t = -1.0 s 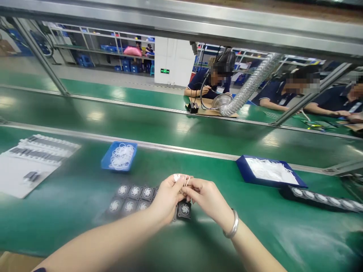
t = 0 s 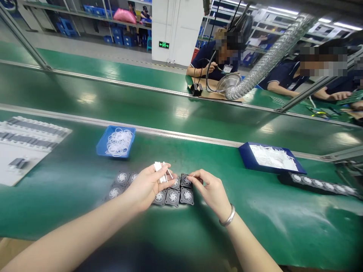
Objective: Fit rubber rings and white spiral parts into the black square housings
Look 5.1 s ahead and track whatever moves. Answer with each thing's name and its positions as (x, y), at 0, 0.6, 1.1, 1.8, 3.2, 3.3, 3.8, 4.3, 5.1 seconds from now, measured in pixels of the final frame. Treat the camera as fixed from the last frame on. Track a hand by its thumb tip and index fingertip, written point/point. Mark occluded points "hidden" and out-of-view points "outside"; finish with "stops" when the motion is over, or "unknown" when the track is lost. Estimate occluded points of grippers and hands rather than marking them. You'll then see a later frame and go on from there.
bunch of small white plastic strips: (162, 172) (161, 170) (170, 176) (155, 163) (160, 180) (158, 177) (137, 166) (155, 183) (167, 188)
left hand: (168, 166)/(170, 166) (172, 165)/(169, 168) (179, 178)/(177, 183) (166, 164)/(168, 170) (158, 176)/(167, 178) (155, 175)/(165, 173) (150, 166)/(154, 163) (168, 184)/(168, 187) (171, 189)/(172, 196)
right hand: (190, 177)/(190, 179) (189, 176)/(191, 181) (178, 181)/(177, 179) (183, 168)/(184, 171) (182, 173)/(181, 175) (182, 174)/(181, 175) (161, 176)/(160, 180) (167, 183)/(166, 184) (196, 192)/(191, 191)

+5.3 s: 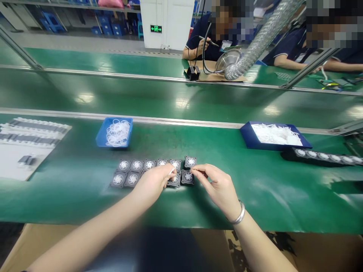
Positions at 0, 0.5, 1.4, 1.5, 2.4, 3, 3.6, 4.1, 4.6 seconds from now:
bunch of small white plastic strips: (172, 173) (175, 178) (151, 176) (148, 177) (144, 175) (142, 172) (133, 181) (119, 167) (121, 175)
left hand: (173, 172)/(172, 182) (170, 179)/(175, 186) (154, 176)/(155, 186) (149, 176)/(149, 186) (145, 172)/(152, 179) (143, 169)/(151, 173) (130, 175)/(146, 170) (126, 165)/(130, 168) (131, 170)/(137, 177)
right hand: (195, 172)/(191, 171) (191, 175)/(190, 177) (155, 176)/(159, 180) (151, 176)/(156, 181) (157, 173)/(163, 177) (156, 173)/(163, 177) (155, 177)/(158, 178) (142, 177)/(144, 179) (130, 168)/(131, 172)

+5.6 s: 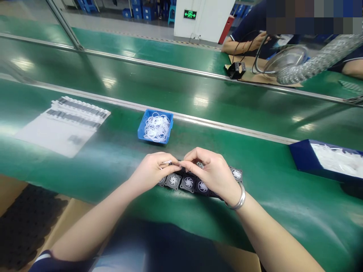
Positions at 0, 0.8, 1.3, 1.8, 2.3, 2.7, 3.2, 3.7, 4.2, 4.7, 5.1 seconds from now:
bunch of small white plastic strips: (167, 162) (171, 160) (169, 164) (172, 165) (165, 152) (146, 150) (141, 150) (140, 153) (139, 155) (139, 156) (150, 164)
left hand: (178, 167)/(180, 168) (183, 162)/(183, 165) (177, 165)/(179, 166) (179, 164)/(185, 166) (169, 154)/(176, 146) (154, 143)/(158, 144) (145, 140)/(153, 142) (148, 150)/(151, 146) (147, 153)/(151, 154) (148, 155)/(150, 157) (156, 164)/(158, 176)
right hand: (182, 162)/(185, 166) (197, 162)/(198, 165) (200, 162)/(198, 165) (194, 166)/(200, 161) (175, 165)/(171, 158) (160, 168)/(158, 163) (162, 166)/(165, 171) (176, 177)/(173, 177) (176, 179)/(174, 180) (174, 180)/(175, 179) (166, 174)/(165, 159)

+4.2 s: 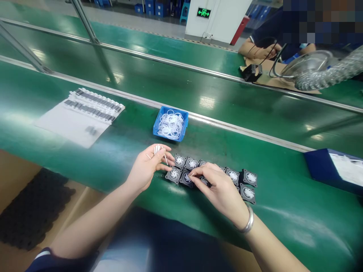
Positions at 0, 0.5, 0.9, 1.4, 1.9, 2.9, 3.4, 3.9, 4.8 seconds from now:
bunch of small white plastic strips: (159, 151) (159, 152) (170, 161) (153, 150) (154, 151) (168, 160) (140, 146) (146, 154) (221, 175)
left hand: (167, 149)/(169, 151) (168, 152)/(169, 154) (177, 161)/(178, 173) (159, 150)/(166, 154) (161, 151)/(165, 156) (168, 161)/(172, 174) (146, 144)/(149, 151) (151, 151)/(154, 155) (228, 189)/(222, 203)
right hand: (194, 177)/(192, 178) (192, 178)/(192, 177) (189, 171)/(188, 156) (189, 153)/(188, 157) (187, 157)/(181, 154) (173, 163)/(170, 157) (185, 165)/(180, 165) (178, 170)/(175, 170) (222, 177)/(220, 180)

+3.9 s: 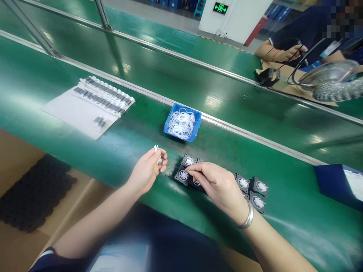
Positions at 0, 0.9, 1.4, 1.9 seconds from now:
bunch of small white plastic strips: (157, 152) (242, 184) (347, 179) hidden
left hand: (163, 149)/(165, 153) (247, 199)/(238, 213) (258, 194)/(263, 175) (187, 190)/(208, 159)
right hand: (192, 173)/(188, 172) (245, 187)/(241, 190) outside/(357, 178) outside

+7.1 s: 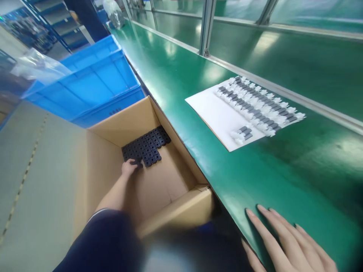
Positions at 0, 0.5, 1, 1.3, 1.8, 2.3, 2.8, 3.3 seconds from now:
batch of empty black square housings: (136, 162) (177, 149) hidden hidden hidden hidden hidden hidden
left hand: (136, 161)/(134, 161) (172, 165)/(163, 141) unknown

